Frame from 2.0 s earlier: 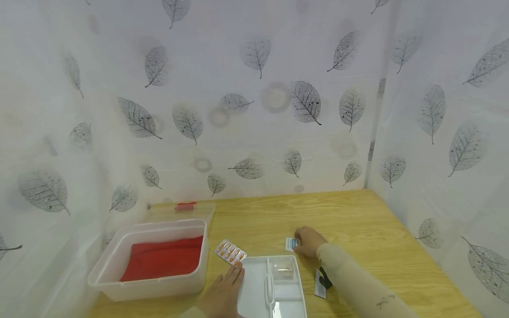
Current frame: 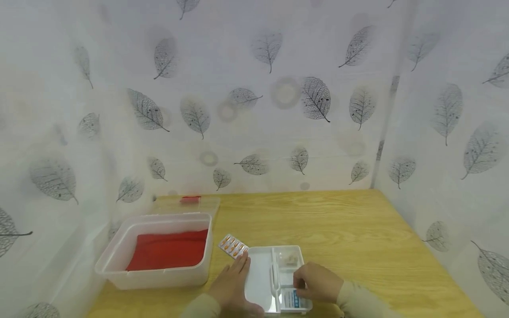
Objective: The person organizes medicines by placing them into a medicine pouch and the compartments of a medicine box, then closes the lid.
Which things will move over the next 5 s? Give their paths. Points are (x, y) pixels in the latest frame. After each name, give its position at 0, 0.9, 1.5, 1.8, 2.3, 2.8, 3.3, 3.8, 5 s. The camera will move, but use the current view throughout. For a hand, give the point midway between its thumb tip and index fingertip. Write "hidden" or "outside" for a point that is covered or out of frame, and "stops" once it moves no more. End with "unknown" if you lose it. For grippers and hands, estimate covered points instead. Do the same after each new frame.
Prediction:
narrow white sachet: (325, 285) (325, 285) (325, 285) (323, 280) (323, 281) (323, 281) (322, 265) (313, 252) (293, 276)
right hand: (297, 294) (299, 277) (325, 268) (324, 273) (322, 281) (320, 279) (323, 260) (318, 250) (300, 273)

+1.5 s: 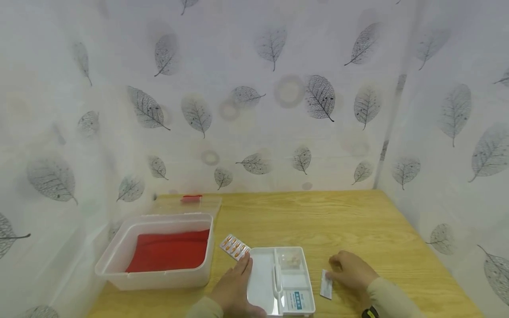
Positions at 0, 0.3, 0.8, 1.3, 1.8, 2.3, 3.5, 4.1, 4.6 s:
narrow white sachet: (326, 284) (327, 284) (327, 285) (328, 286) (327, 271) (319, 259) (302, 287) (303, 292) (310, 283)
right hand: (328, 270) (327, 276) (325, 284) (323, 281) (326, 262) (321, 252) (303, 276) (301, 278) (305, 266)

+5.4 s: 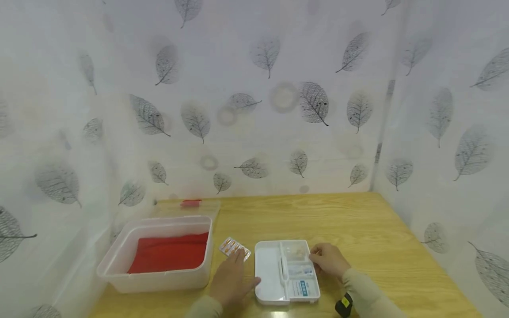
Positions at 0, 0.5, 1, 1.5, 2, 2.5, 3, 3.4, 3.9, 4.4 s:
blister pack of orange capsules: (235, 249) (237, 251) (237, 255) (238, 261) (238, 263) (239, 255) (262, 257) (272, 264) (272, 267) (289, 264)
left hand: (251, 265) (236, 258) (239, 264) (239, 269) (239, 272) (240, 261) (261, 264) (266, 271) (266, 272) (255, 260)
right hand: (309, 257) (312, 256) (298, 270) (296, 279) (302, 276) (299, 272) (296, 268) (296, 268) unknown

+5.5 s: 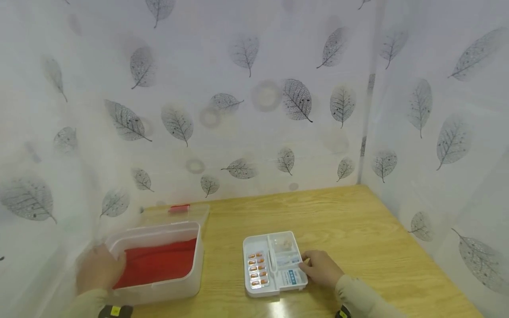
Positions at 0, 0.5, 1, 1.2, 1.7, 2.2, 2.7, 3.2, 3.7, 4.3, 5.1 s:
white compartment tray with handle: (274, 262) (282, 263) (297, 260) (304, 259) (316, 254) (318, 253) (318, 253) (317, 250) (324, 238) (304, 224) (266, 237)
translucent medicine box with hinged lid and red latch: (148, 264) (153, 264) (191, 262) (207, 260) (237, 259) (243, 258) (242, 258) (242, 259) (244, 258) (265, 252) (280, 248)
left hand: (112, 255) (127, 259) (167, 257) (183, 255) (211, 254) (207, 253) (208, 261) (210, 265) (212, 266) (232, 261) (245, 255)
right hand: (298, 266) (309, 265) (323, 261) (330, 259) (344, 254) (330, 249) (318, 256) (321, 254) (329, 240) (308, 228) (267, 241)

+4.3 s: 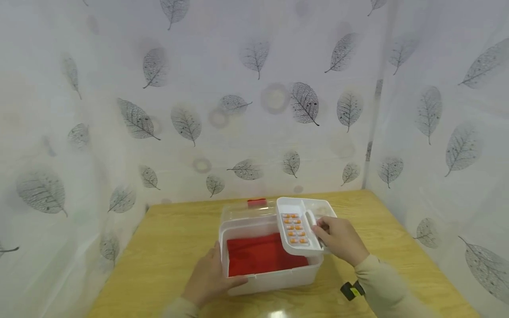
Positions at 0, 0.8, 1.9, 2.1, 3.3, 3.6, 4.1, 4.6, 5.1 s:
white compartment tray with handle: (309, 226) (271, 237) (265, 242) (265, 241) (266, 242) (257, 263) stops
translucent medicine box with hinged lid and red latch: (270, 253) (285, 249) (285, 249) (285, 249) (285, 249) (285, 249) (285, 249) (281, 253) (277, 268)
left hand: (238, 260) (250, 255) (249, 254) (250, 254) (246, 253) (242, 250) (224, 221) (233, 229) (225, 236)
right hand: (314, 230) (272, 241) (264, 246) (265, 248) (275, 241) (317, 223) (320, 217) (313, 222) (311, 233)

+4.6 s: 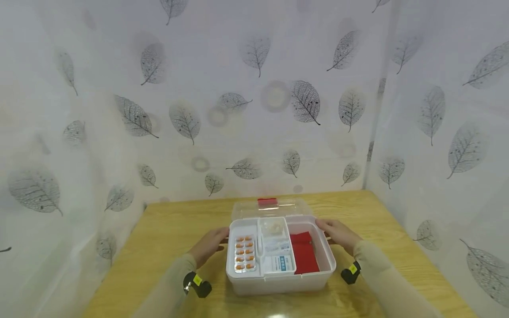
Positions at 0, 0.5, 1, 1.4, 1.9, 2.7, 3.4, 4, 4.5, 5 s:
translucent medicine box with hinged lid and red latch: (280, 254) (277, 270) (276, 269) (277, 269) (277, 269) (278, 270) (278, 270) (279, 271) (276, 265) (274, 253)
left hand: (232, 229) (224, 237) (229, 240) (230, 239) (230, 231) (216, 193) (216, 207) (215, 220) (219, 222) (221, 220)
right hand: (313, 222) (311, 234) (306, 231) (305, 231) (305, 228) (308, 221) (320, 216) (326, 210) (323, 217) (320, 212)

